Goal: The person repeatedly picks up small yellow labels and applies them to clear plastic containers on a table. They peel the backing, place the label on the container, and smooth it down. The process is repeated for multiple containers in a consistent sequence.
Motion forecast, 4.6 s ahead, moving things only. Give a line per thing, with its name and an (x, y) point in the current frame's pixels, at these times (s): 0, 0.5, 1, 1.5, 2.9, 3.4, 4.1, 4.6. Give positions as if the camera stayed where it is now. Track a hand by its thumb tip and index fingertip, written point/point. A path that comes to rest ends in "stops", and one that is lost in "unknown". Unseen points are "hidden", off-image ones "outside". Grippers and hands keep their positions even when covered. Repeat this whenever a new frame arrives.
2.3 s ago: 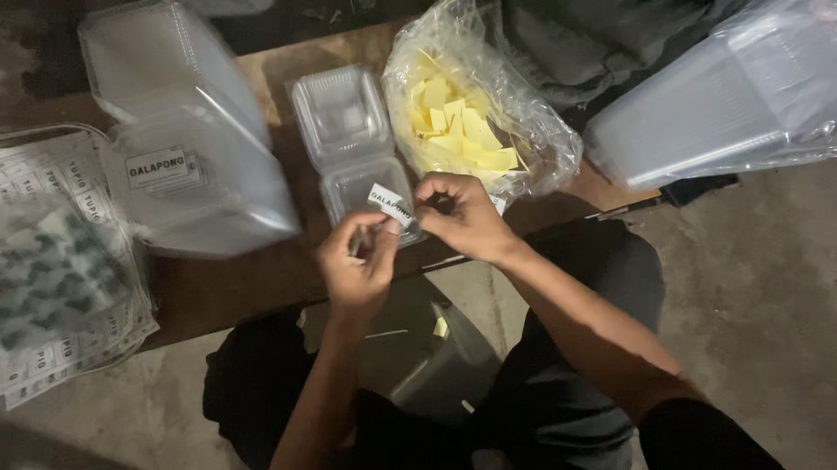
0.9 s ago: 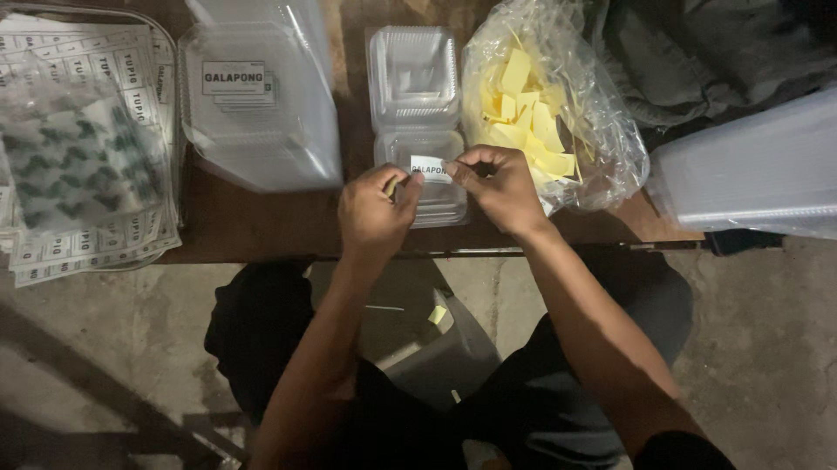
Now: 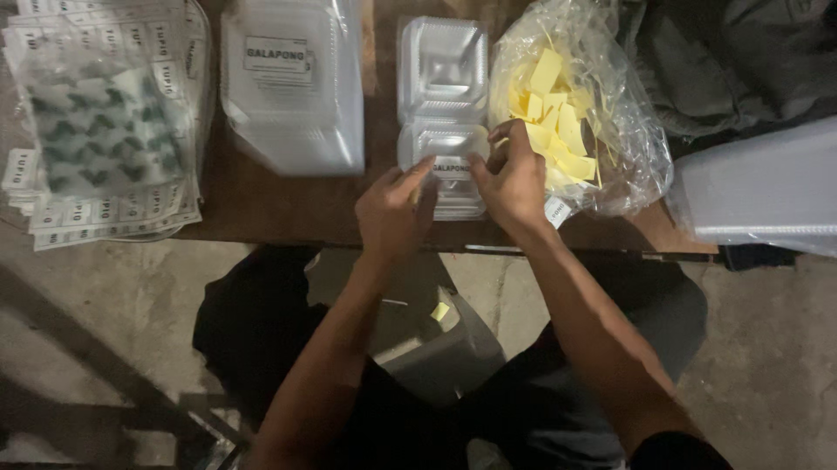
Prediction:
clear plastic clamshell container: (443, 117) (448, 107) (463, 112) (392, 26) (277, 13) stops
white GALAPONG label: (450, 167) (453, 152) (461, 153) (365, 43) (263, 43) stops
white GALAPONG label: hidden hidden hidden hidden (447, 172) (454, 175) (468, 178) (466, 159)
left hand: (439, 183)/(430, 153) (441, 216)/(407, 147) (442, 208)/(420, 149) (445, 206)/(415, 155) (464, 177)/(461, 169) (466, 178)/(464, 171) (472, 176)/(467, 166) (475, 177)/(470, 169)
right hand: (469, 158)/(493, 136) (438, 201)/(415, 128) (444, 205)/(425, 122) (351, 137)/outside (486, 181)/(481, 170) (488, 190)/(482, 174) (485, 183)/(486, 179) (486, 189)/(487, 188)

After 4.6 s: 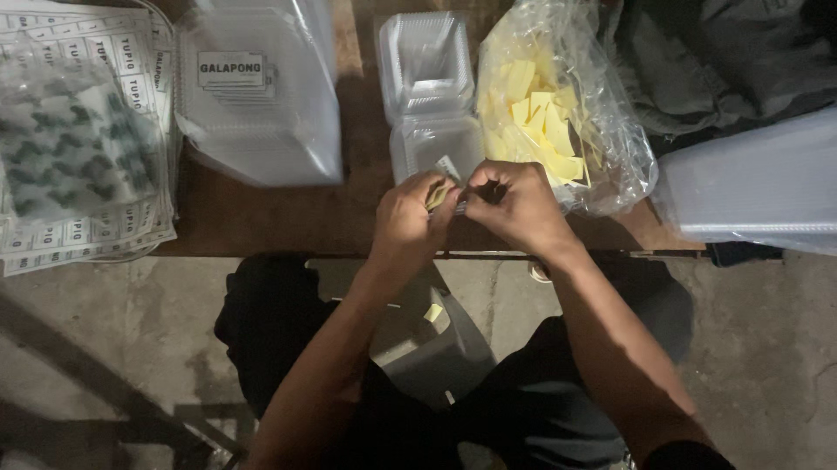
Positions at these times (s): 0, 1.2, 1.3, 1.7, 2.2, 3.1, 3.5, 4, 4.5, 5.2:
clear plastic clamshell container: (432, 114) (432, 114) (432, 114) (432, 114) (432, 114) (432, 114) (425, 120) (419, 80) (243, 70) (249, 33)
bunch of yellow-backed labels: (435, 196) (437, 187) (434, 185) (410, 179) (406, 178) (405, 174) (389, 205) (388, 206) (387, 183) (407, 187)
white GALAPONG label: (449, 171) (453, 162) (444, 156) (470, 160) (443, 175) (429, 171) (423, 170) hidden hidden (239, 64)
left hand: (458, 190)/(454, 182) (461, 184)/(454, 179) (458, 178)/(453, 176) (432, 180)/(422, 170) (437, 174)/(419, 177) (418, 168)/(413, 158) (422, 230)/(382, 157) (427, 226)/(396, 166) (395, 189)/(415, 180) (441, 185)/(445, 179)
right hand: (471, 200)/(471, 198) (474, 198)/(476, 186) (470, 195)/(470, 181) (484, 177)/(487, 174) (459, 182)/(470, 181) (451, 155)/(470, 143) (411, 222)/(398, 132) (443, 166)/(468, 66) (231, 130)/(231, 38) (457, 191)/(458, 166)

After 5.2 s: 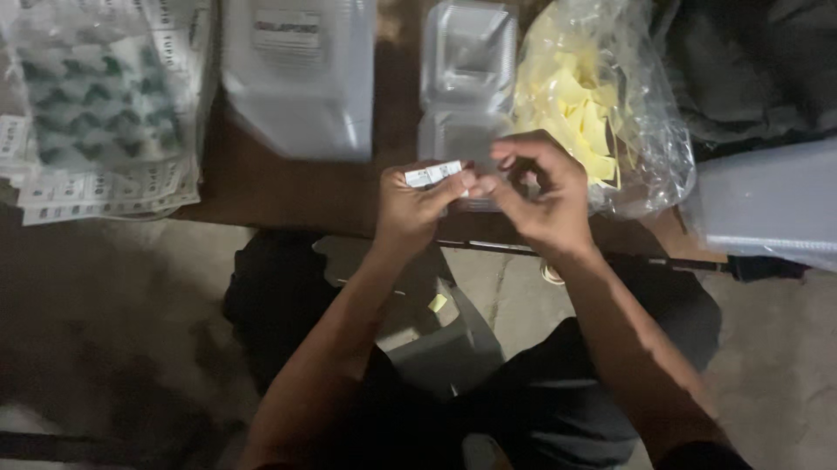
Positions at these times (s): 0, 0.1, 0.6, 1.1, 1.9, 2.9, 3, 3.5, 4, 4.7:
bunch of yellow-backed labels: (433, 174) (445, 180) (459, 189) (448, 181) (455, 181) (436, 173) (431, 180) (446, 180) (422, 161) (428, 159)
white GALAPONG label: hidden hidden (477, 184) (456, 181) (463, 178) (475, 156) (474, 155) (470, 152) (471, 149) (482, 153)
left hand: (470, 174)/(472, 169) (477, 187)/(480, 185) (477, 185)/(486, 185) (475, 186)/(473, 190) (479, 183)/(476, 190) (460, 157)/(451, 134) (465, 167)/(449, 169) (478, 175)/(477, 171) (454, 154)/(452, 159) (468, 161)/(444, 161)
right hand: (487, 182)/(491, 157) (485, 185)/(490, 160) (494, 171)/(494, 158) (480, 189)/(481, 169) (495, 182)/(492, 170) (503, 173)/(507, 165) (503, 171)/(505, 166) (497, 179)/(493, 175) (610, 109)/(602, 106) (496, 167)/(499, 164)

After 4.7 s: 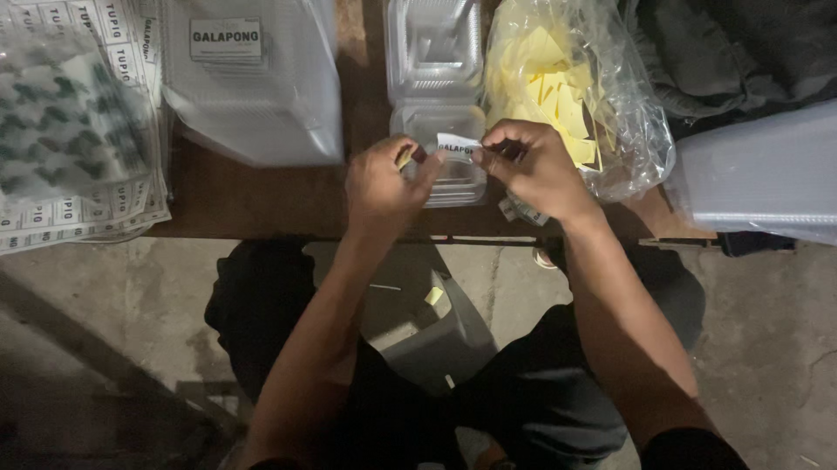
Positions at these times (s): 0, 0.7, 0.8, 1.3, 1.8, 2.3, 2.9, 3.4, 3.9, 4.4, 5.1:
clear plastic clamshell container: (437, 103) (437, 103) (437, 103) (437, 103) (427, 91) (438, 113) (447, 123) (446, 119) (303, 56) outside outside
short stack of open clear clamshell containers: (437, 106) (437, 106) (437, 106) (437, 106) (437, 106) (441, 116) (457, 123) (455, 120) (428, 124) (433, 115) (433, 115)
bunch of yellow-backed labels: (404, 158) (410, 155) (411, 155) (414, 166) (377, 178) hidden hidden hidden (383, 181) (394, 161) (436, 168)
white GALAPONG label: (458, 148) (447, 153) (446, 153) (443, 153) (436, 141) (445, 169) (462, 174) (466, 151) (303, 39) (261, 31) (211, 21)
white GALAPONG label: hidden hidden hidden hidden hidden hidden hidden hidden hidden (406, 148) (452, 162)
left hand: (443, 157)/(421, 159) (434, 151)/(418, 153) (432, 153)/(419, 156) (425, 156)/(423, 143) (391, 161)/(387, 135) (405, 165)/(411, 157) (416, 181)/(422, 151) (413, 170)/(412, 136) (404, 178)/(389, 141) (408, 159)/(425, 150) (460, 173)/(457, 166)
right hand: (474, 161)/(477, 157) (464, 152)/(472, 147) (463, 152)/(471, 147) (460, 137)/(483, 134) (415, 195)/(401, 114) (440, 180)/(453, 90) (435, 183)/(436, 93) (458, 204)/(445, 121) (310, 136)/outside (413, 73)/(413, 57) (476, 168)/(471, 158)

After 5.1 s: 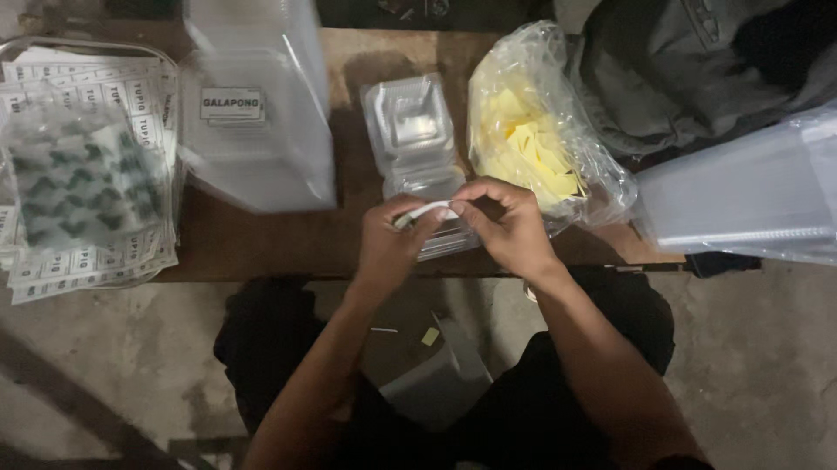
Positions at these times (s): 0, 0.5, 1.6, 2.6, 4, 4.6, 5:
bunch of yellow-backed labels: (421, 211) (417, 217) (416, 223) (410, 220) (404, 224) (387, 224) (396, 218)
white GALAPONG label: (435, 206) (430, 212) (446, 212) (429, 193) (451, 187) (424, 218) (421, 217)
left hand: (443, 215)/(441, 209) (439, 214)/(436, 206) (444, 216)/(441, 209) (435, 218)/(433, 216) (432, 227)/(415, 225) (415, 222)/(404, 223) (412, 217)/(399, 217)
right hand: (456, 210)/(451, 202) (453, 217)/(449, 208) (453, 219)/(452, 216) (451, 217)/(449, 213) (467, 196)/(471, 195) (440, 217)/(448, 217) (437, 220)/(448, 223)

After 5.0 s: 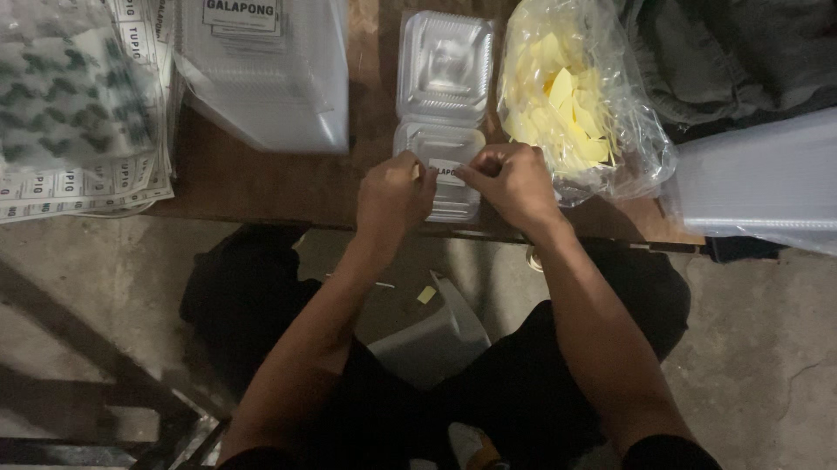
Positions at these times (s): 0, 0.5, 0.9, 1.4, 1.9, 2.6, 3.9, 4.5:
clear plastic clamshell container: (442, 121) (442, 121) (445, 115) (421, 23) outside stops
bunch of yellow-backed labels: (417, 171) (395, 181) (389, 179) (381, 177) (372, 175) (454, 176) (457, 194) (442, 179)
white GALAPONG label: (446, 172) (447, 167) (445, 164) (448, 42) (244, 2) stops
left hand: (435, 172)/(421, 171) (415, 188)/(411, 150) (422, 218)/(397, 138) (419, 221)/(388, 138) (373, 187)/(393, 142) (464, 185)/(476, 167) (478, 186)/(475, 180) (461, 169)/(460, 167)
right hand: (463, 178)/(474, 183) (430, 184)/(445, 131) (425, 210)/(419, 139) (410, 127)/outside (312, 89)/outside (468, 219)/(476, 148) (492, 178)/(487, 172) (493, 177)/(494, 176)

